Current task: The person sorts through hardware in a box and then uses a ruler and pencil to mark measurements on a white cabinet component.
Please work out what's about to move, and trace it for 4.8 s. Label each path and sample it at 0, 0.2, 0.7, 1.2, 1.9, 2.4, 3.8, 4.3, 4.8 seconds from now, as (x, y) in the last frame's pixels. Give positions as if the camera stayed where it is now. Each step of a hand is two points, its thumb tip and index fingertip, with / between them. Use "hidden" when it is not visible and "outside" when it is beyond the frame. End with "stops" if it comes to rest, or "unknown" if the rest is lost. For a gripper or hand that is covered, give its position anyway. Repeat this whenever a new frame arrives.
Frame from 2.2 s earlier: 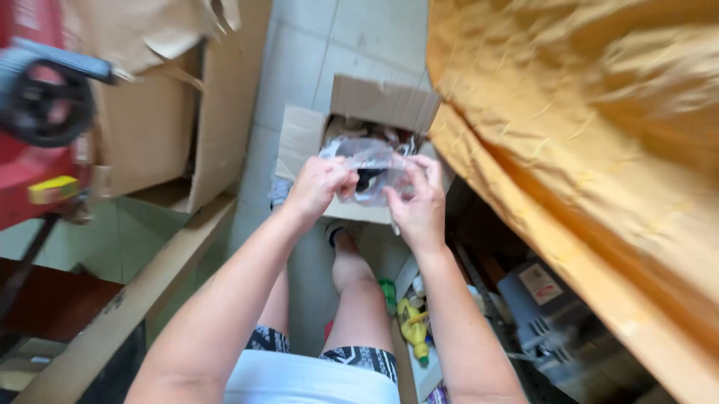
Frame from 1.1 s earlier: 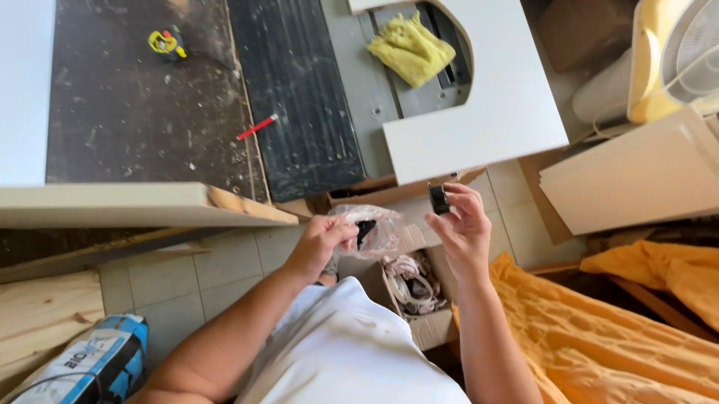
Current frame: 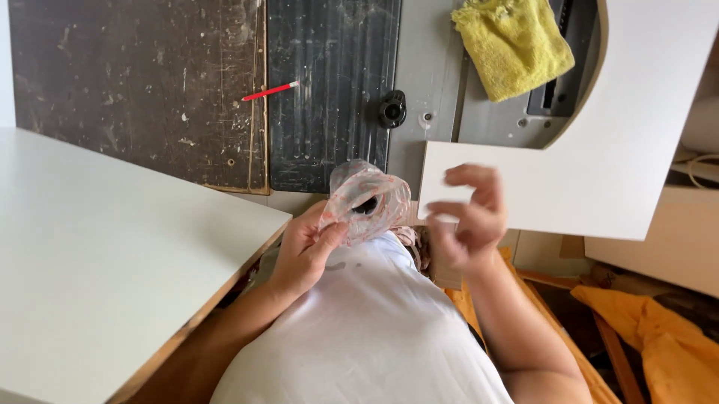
clear plastic bag with red print: (367, 202) (370, 188) (361, 179) (365, 178) (378, 144) (378, 141) (366, 150) (357, 163) (362, 159)
black plastic leg tube: hidden hidden hidden hidden (438, 133) (434, 49) (427, 60) stops
left hand: (346, 225)/(352, 241) (359, 209)/(353, 232) (371, 197)/(360, 218) (376, 195)/(364, 214) (366, 167)/(358, 183) (353, 167)/(351, 183) (338, 176)/(336, 197) (345, 189)/(337, 208) (351, 184)/(347, 200)
right hand: (424, 218)/(431, 211) (392, 189)/(396, 185) (383, 172)/(385, 166) (382, 170)/(393, 168) (465, 128)/(472, 127) (447, 49)/(446, 44) (456, 115)/(454, 113) (425, 179)/(421, 180) (364, 161)/(363, 160)

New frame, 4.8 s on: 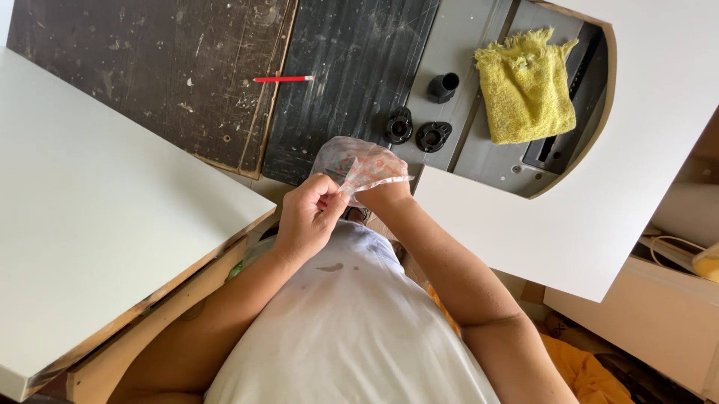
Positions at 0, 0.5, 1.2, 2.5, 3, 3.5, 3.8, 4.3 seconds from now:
clear plastic bag with red print: (359, 168) (393, 176) (378, 193) (306, 315) (350, 314) (328, 264) (326, 255) (338, 261)
black plastic leg tube: hidden (403, 191) (375, 90) (372, 105) hidden hidden hidden hidden
small black plastic clip: (411, 190) (411, 190) (411, 190) (411, 190) (411, 190) (411, 190) (408, 201) (401, 223)
left hand: (344, 192)/(336, 206) (357, 181)/(350, 193) (345, 211)/(336, 225) (295, 306)/(284, 303) (358, 251)/(354, 246) (402, 200)/(409, 197) (404, 194)/(409, 196) (401, 231)/(406, 231)
right hand: (360, 170)/(360, 168) (402, 213)/(417, 173) (377, 106)/(387, 83) (307, 327)/(311, 329) (342, 320)/(345, 318) (326, 271)/(323, 271) (325, 262)/(320, 262) (339, 277)/(335, 276)

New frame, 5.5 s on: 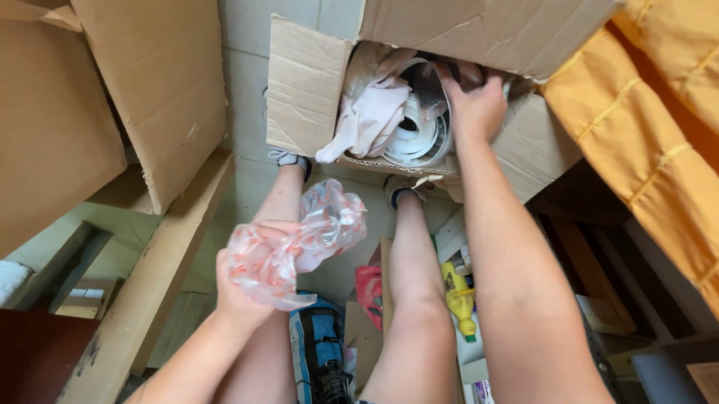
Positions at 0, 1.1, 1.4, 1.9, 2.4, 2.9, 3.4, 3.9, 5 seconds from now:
clear plastic bag with red print: (298, 241) (407, 70) (407, 70) (407, 70) (407, 70) (407, 70) (407, 70) (396, 44) (435, 173)
crumpled labelled hardware bag: hidden (472, 201) (428, 287) hidden hidden hidden (348, 324) (303, 181) (344, 182)
left hand: (314, 244)/(305, 249) (462, 180)/(435, 128) (391, 261)/(394, 229) outside outside unknown
right hand: (442, 81)/(479, 77) (542, 207)/(515, 209) (511, 349)/(520, 339) unknown

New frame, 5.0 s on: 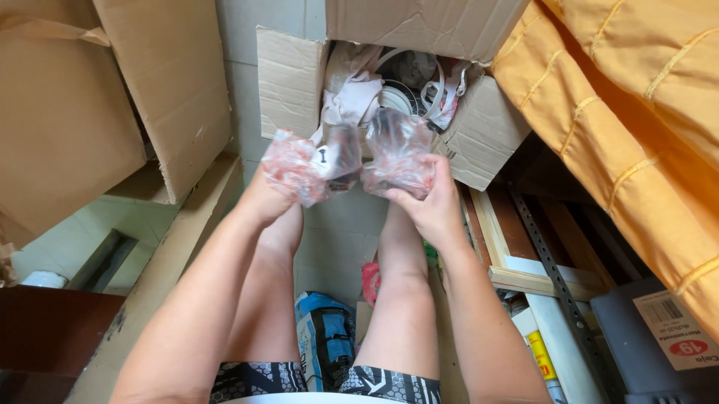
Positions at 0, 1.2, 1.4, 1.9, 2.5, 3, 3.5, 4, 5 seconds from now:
clear plastic bag with red print: (398, 155) (377, 194) (364, 199) (365, 184) (383, 72) (400, 63) (400, 63) (400, 63) hidden
crumpled labelled hardware bag: (315, 163) (347, 184) (340, 181) (352, 172) hidden hidden hidden hidden hidden
full labelled bag of cabinet legs: hidden hidden hidden hidden hidden (425, 128) (399, 202) (297, 387) outside
left hand: (342, 184)/(341, 169) (359, 193)/(338, 204) (342, 187)/(333, 197) (349, 182)/(342, 197) (360, 94)/(336, 79) (371, 157)/(368, 153) (379, 208)/(392, 168) (183, 338)/(296, 300) outside
right hand: (379, 194)/(414, 160) (383, 223)/(380, 209) (350, 240)/(372, 219) (325, 246)/(324, 256) (406, 166)/(408, 165) (421, 142)/(426, 145) (366, 257)/(371, 261) outside outside

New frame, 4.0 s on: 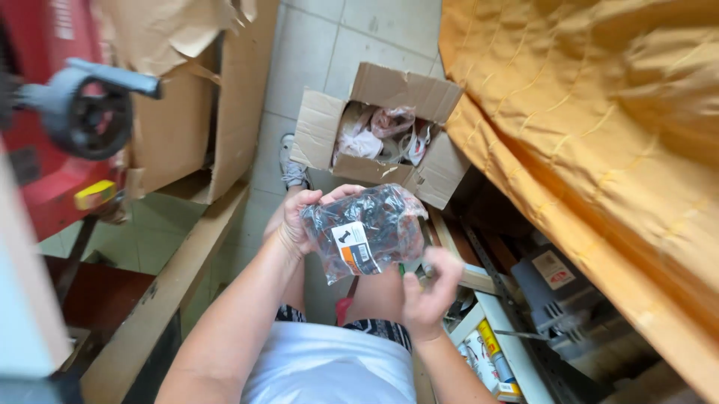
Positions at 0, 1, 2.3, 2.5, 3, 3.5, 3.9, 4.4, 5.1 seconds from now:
full labelled bag of cabinet legs: (362, 231) outside outside outside outside outside outside outside outside
left hand: (318, 194)/(362, 192) outside outside outside outside outside outside outside outside
right hand: (410, 277)/(428, 254) outside outside outside outside outside outside outside outside

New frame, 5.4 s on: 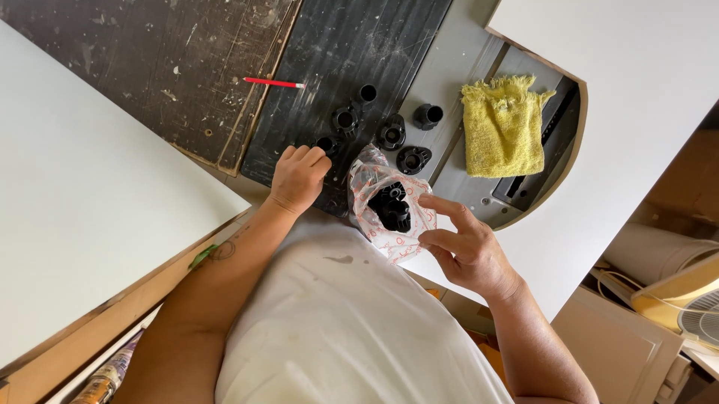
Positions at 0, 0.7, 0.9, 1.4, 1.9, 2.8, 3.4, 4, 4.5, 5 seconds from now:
black plastic leg tube: hidden hidden hidden hidden hidden (386, 201) (299, 112) stops
left hand: (325, 158)/(324, 170) (388, 204)/(394, 205) (366, 193)/(370, 190) (371, 197)/(375, 198) (380, 189)/(387, 199) (379, 216)/(392, 193) (325, 134)/(306, 118) (365, 173)/(352, 165) (369, 201)/(365, 213) (386, 215)/(376, 210)
right hand: (427, 239)/(423, 247) (423, 244)/(420, 249) (417, 238)/(415, 243) (405, 230)/(403, 235) (413, 231)/(407, 237) (430, 225)/(426, 228) (437, 233)/(433, 236) (440, 243)/(431, 247) (422, 240)/(411, 245) (438, 235)/(426, 240)

